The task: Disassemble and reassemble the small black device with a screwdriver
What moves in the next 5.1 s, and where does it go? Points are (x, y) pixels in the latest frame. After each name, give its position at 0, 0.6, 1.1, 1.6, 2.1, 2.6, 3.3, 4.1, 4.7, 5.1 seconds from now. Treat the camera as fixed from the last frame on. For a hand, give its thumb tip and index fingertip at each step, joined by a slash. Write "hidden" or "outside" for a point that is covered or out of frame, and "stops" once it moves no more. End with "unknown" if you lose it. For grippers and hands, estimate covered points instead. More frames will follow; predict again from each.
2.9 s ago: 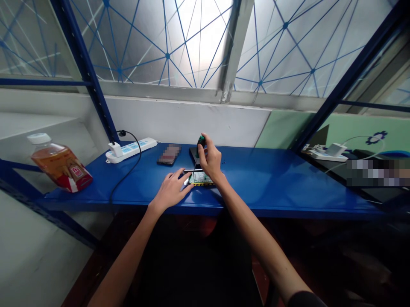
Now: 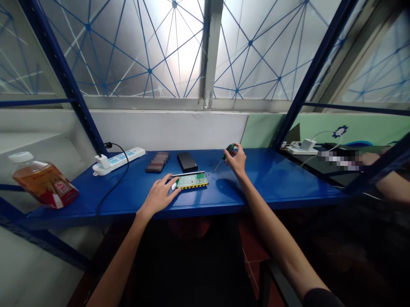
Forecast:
green and black screwdriver: (226, 154) (220, 154) (220, 152) (210, 154) (209, 155) (210, 155) (215, 145) (209, 149) (207, 151) (205, 151)
left hand: (179, 188)/(178, 178) (179, 188)/(179, 178) (185, 178)/(186, 174) (193, 174)/(193, 174) (192, 174)/(193, 176) (192, 175)/(194, 178) (199, 185)/(194, 174) (198, 186)/(199, 178) stops
right hand: (224, 150)/(231, 144) (218, 151)/(224, 143) (222, 145)/(229, 142) (212, 148)/(219, 144) (211, 149)/(217, 145) (211, 149)/(218, 143) (214, 144)/(221, 135) (206, 150)/(211, 137) (204, 152)/(208, 138) (202, 152)/(206, 137)

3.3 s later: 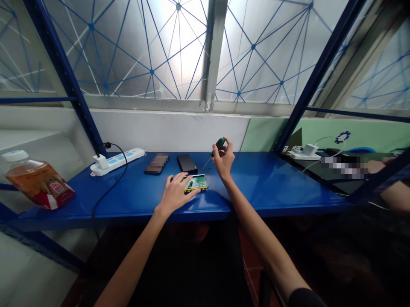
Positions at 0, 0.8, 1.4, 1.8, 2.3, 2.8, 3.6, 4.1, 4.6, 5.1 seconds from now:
green and black screwdriver: (217, 148) (210, 152) (208, 154) stops
right hand: (215, 147)/(223, 138) (206, 153)/(212, 140) (204, 155)/(209, 141) (202, 154)/(207, 140) (203, 154)/(207, 139) (204, 155)/(209, 139) stops

